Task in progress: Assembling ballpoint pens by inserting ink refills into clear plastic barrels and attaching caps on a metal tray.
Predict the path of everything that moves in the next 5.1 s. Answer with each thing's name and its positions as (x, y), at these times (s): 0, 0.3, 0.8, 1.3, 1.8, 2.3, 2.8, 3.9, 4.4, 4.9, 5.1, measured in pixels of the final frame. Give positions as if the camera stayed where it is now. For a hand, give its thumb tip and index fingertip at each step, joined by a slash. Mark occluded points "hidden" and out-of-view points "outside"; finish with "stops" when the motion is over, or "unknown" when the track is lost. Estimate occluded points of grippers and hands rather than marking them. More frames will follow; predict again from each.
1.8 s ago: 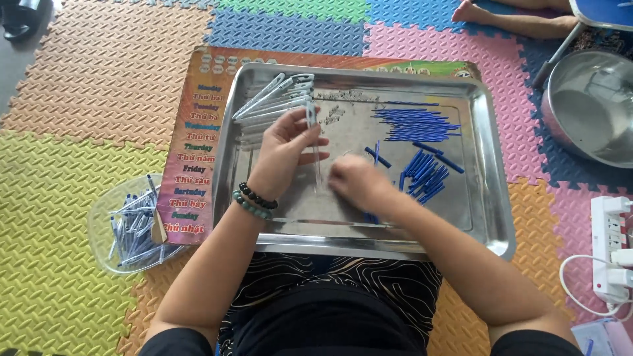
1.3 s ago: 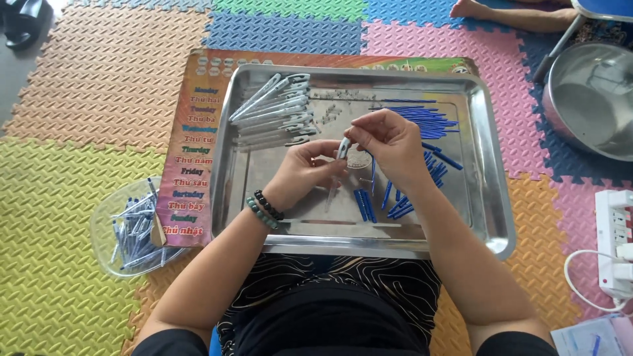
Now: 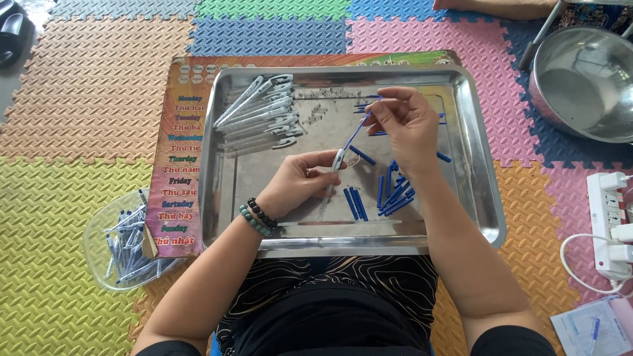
clear pen barrel with white clip: (332, 176) (333, 174) (321, 176) (321, 176) (320, 176) (322, 164) (324, 160) (326, 162) (327, 167) (327, 172) (328, 173)
thin blue ink refill: (357, 132) (343, 142) hidden hidden hidden hidden hidden hidden hidden hidden hidden
blue pen plunger tube: (362, 155) (362, 155) (358, 158) (359, 126) (349, 139) (349, 149) (352, 136) (351, 137) (351, 138) hidden hidden
left hand: (337, 178)/(339, 153) (336, 177)/(338, 152) (324, 165)/(321, 127) (328, 167)/(329, 140) (328, 169)/(330, 141) (326, 166)/(335, 149) (327, 164)/(333, 143) (329, 168)/(333, 148) (324, 175)/(334, 150) (325, 180)/(336, 156) (326, 181)/(336, 158)
right hand: (377, 103)/(381, 93) (348, 129)/(346, 126) (362, 160)/(363, 158) (359, 127)/(364, 123) (355, 136)/(354, 133) (349, 142)/(349, 144) (360, 128)/(359, 124) (357, 131)/(356, 126) (353, 130)/(352, 132) (353, 131)/(351, 136) (353, 132)/(352, 138)

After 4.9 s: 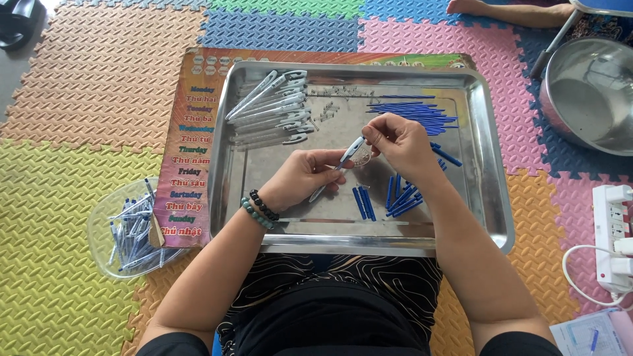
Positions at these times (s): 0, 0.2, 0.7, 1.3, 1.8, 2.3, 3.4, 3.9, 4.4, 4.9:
clear pen barrel with white clip: (337, 168) (338, 169) (340, 173) (341, 175) (167, 134) hidden hidden hidden hidden hidden
clear pen barrel with white clip: hidden hidden hidden hidden hidden hidden hidden (334, 160) (339, 177) (337, 176)
left hand: (335, 176)/(347, 153) (336, 178)/(347, 155) (338, 181)/(350, 159) (338, 184)/(351, 161) (176, 152)/(167, 123) (128, 231)/(131, 215) (279, 133)/(280, 127) (340, 150)/(337, 113) (353, 166)/(358, 141) (348, 161)/(348, 136)
right hand: (366, 129)/(364, 133) (366, 129)/(365, 136) (367, 126)/(368, 146) (363, 128)/(369, 153) (392, 117)/(391, 114) (345, 132)/(344, 128) (371, 148)/(363, 140) (369, 130)/(371, 122) (362, 133)/(365, 129) (362, 138)/(365, 133)

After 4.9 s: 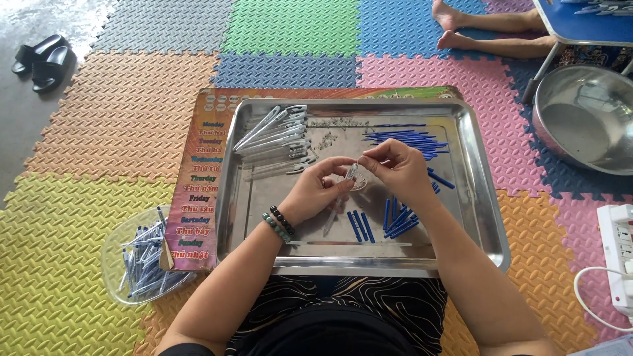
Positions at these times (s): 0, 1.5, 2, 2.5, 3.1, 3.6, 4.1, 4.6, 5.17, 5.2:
clear pen barrel with white clip: (341, 198) (341, 190) (331, 188) (337, 192) (336, 194) (342, 201) (339, 190) stops
blue pen plunger tube: hidden hidden hidden hidden hidden hidden hidden (384, 209) (378, 157) (378, 157)
left hand: (351, 183)/(351, 160) (347, 179)/(350, 160) (336, 167)/(338, 143) (341, 173)/(346, 152) (343, 179)/(353, 159) (348, 186)/(359, 167) (341, 175)/(346, 145) (339, 172)/(342, 147) (343, 178)/(348, 157) (344, 179)/(349, 158)
right hand: (363, 161)/(366, 157) (388, 140)/(384, 133) (388, 158)/(388, 154) (378, 148)/(375, 144) (366, 155)/(364, 150) (363, 165)/(361, 158) (382, 144)/(380, 113) (388, 218)/(380, 211) (383, 156)/(381, 155) (384, 153)/(381, 151)

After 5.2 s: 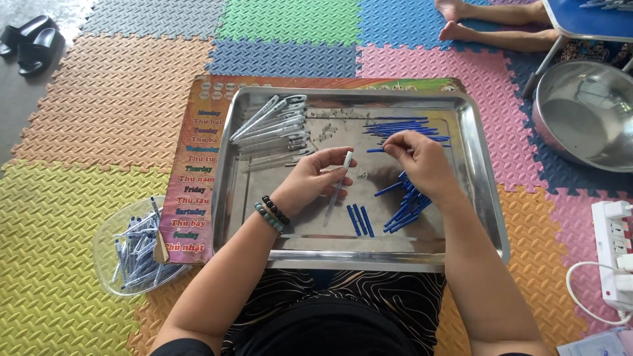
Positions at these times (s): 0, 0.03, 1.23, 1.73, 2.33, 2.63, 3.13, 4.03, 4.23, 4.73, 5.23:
blue pen plunger tube: (381, 150) (380, 151) (373, 155) (371, 157) (369, 156) (368, 156) (372, 151) (369, 151) (367, 154) (367, 149) hidden
left hand: (345, 171)/(350, 150) (345, 172)/(351, 151) (348, 180)/(361, 164) (349, 179)/(362, 162) (350, 179)/(360, 161) (348, 177)/(359, 160) (351, 180)/(361, 163) (346, 176)/(356, 156) (351, 176)/(362, 156) (349, 173)/(358, 157) (349, 172)/(356, 158)
right hand: (386, 150)/(383, 149) (386, 147)/(384, 145) (381, 147)/(375, 137) (380, 144)/(381, 142) (371, 150)/(376, 144) (375, 146)/(375, 142) (383, 134)/(382, 129) (372, 149)/(374, 140) (370, 145)/(372, 136) (374, 142)/(370, 140) (366, 151)/(363, 152)

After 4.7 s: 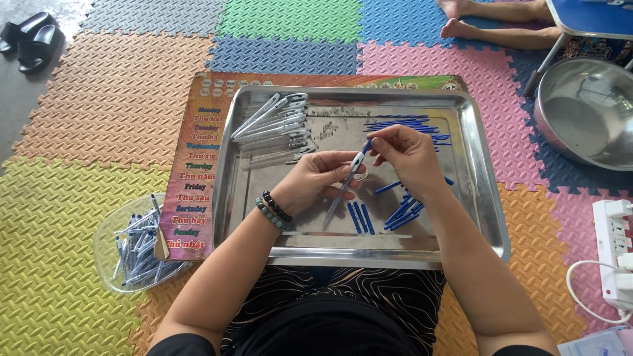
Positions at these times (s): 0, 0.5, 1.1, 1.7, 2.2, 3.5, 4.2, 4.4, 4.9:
clear pen barrel with white clip: hidden hidden hidden hidden hidden (336, 182) (331, 186) (331, 185) (324, 176)
left hand: (349, 170)/(359, 154) (349, 169)/(356, 155) (255, 129)/(247, 93) (162, 214)/(154, 202) (250, 136)/(256, 124) (342, 179)/(345, 151) (342, 184)/(346, 158) (342, 182)/(345, 156) (329, 168)/(330, 140)
right hand: (374, 140)/(370, 137) (366, 149)/(363, 150) (364, 154)/(364, 148) (347, 138)/(337, 127) (353, 139)/(353, 138) (365, 145)/(361, 139) (356, 154)/(353, 149) (358, 155)/(352, 149) (388, 157)/(383, 154)

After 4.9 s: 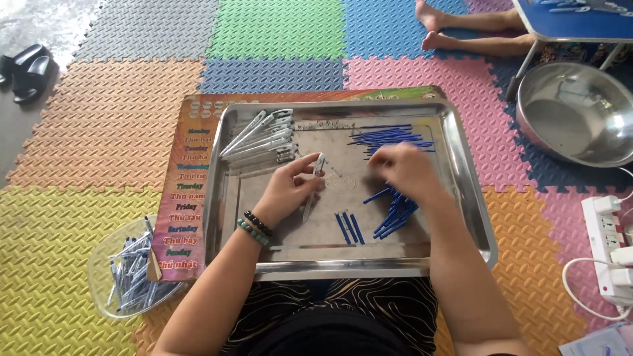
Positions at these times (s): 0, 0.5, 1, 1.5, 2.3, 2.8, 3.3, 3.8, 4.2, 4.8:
blue pen plunger tube: (376, 196) (376, 196) (376, 196) (376, 196) (376, 196) (376, 196) (371, 197) (351, 173) (340, 177) (341, 170)
left hand: (318, 182)/(318, 154) (321, 189)/(325, 162) (324, 190)/(326, 165) (324, 190)/(327, 165) (329, 194)/(332, 170) (328, 194)/(334, 170) (318, 184)/(318, 147) (327, 193)/(329, 168) (329, 185)/(330, 171) (328, 179)/(330, 169)
right hand: (376, 167)/(370, 164) (382, 159)/(383, 154) (379, 147)/(377, 143) (354, 152)/(352, 148) (342, 164)/(340, 159) (355, 151)/(350, 133) (371, 204)/(367, 194) (347, 181)/(346, 172) (334, 187)/(333, 177) (336, 179)/(331, 170)

